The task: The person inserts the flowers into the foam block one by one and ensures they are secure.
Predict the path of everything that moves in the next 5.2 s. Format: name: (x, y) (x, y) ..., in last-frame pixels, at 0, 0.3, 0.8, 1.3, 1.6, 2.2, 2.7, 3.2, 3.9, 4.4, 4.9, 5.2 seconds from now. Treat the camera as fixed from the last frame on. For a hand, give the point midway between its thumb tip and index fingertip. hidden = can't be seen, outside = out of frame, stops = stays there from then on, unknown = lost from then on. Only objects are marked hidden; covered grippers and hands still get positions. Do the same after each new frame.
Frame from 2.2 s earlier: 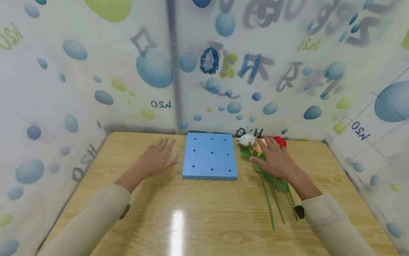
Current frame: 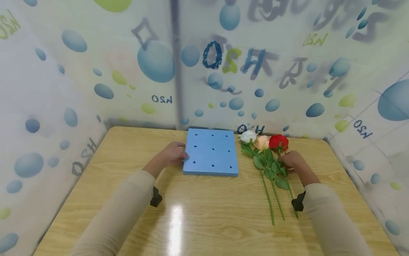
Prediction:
red rose: (284, 169) (283, 169) (284, 166) (288, 158) (286, 152) (273, 139) (260, 131) (253, 125) (238, 115) (230, 107) (216, 107) (209, 105)
right hand: (278, 161) (276, 161) (276, 159) (279, 148) (279, 140) (268, 127) (257, 121) (251, 116) (237, 107) (229, 100) (216, 98) (209, 96)

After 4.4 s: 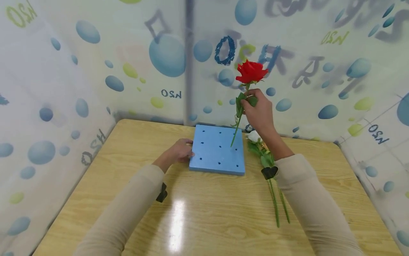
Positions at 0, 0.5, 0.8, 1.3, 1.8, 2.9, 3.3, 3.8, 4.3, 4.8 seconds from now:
red rose: (241, 105) (227, 105) (220, 102) (210, 99) (205, 96) (204, 100) (206, 99) (210, 99) stops
right hand: (240, 98) (227, 95) (219, 93) (209, 91) (204, 87) (203, 94) (202, 93) (206, 93) (209, 91) (217, 86)

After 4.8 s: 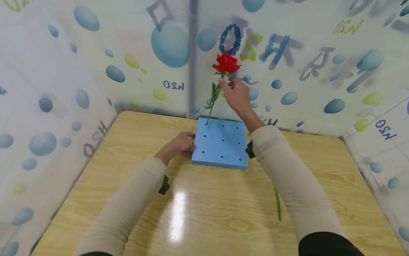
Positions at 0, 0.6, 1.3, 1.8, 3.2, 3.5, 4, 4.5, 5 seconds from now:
right hand: (221, 79) (245, 80) (267, 88) (275, 101) (277, 140) (276, 145) (275, 152) (274, 157) (273, 157)

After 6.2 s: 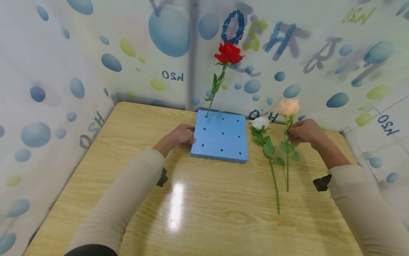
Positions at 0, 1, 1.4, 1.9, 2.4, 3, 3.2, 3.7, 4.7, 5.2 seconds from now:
peach rose: (288, 141) (286, 121) (278, 109) (270, 102) (262, 94) (256, 91) (255, 90) (249, 88) (239, 91) (237, 92)
right hand: (285, 130) (287, 107) (280, 99) (275, 91) (267, 86) (260, 85) (259, 84) (252, 83) (238, 83) (236, 84)

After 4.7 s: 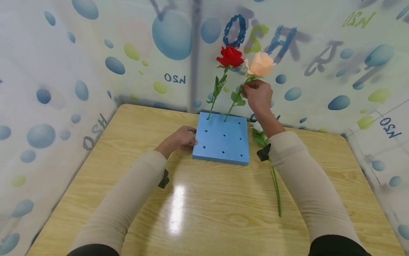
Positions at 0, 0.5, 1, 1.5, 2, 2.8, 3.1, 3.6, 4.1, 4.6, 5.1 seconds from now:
white rose: (263, 142) (263, 142) (263, 142) (263, 142) (263, 142) (263, 142) (263, 142) (263, 142) (263, 142) (263, 142) (267, 152)
right hand: (240, 85) (238, 86) (242, 87) (245, 91) (260, 93) (268, 109) (268, 118) (270, 129) (267, 138) (265, 145) (264, 147)

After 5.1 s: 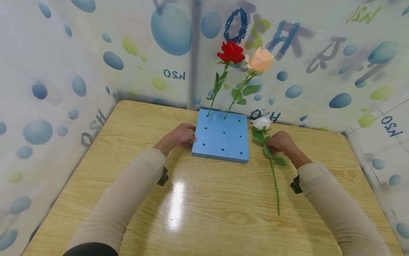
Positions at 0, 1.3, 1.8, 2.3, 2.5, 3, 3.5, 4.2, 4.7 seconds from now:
white rose: (269, 151) (278, 133) (281, 123) (285, 112) (285, 107) (284, 98) (286, 85) (282, 83) (278, 85)
right hand: (264, 145) (275, 124) (279, 114) (285, 104) (285, 100) (286, 88) (289, 76) (286, 74) (280, 77)

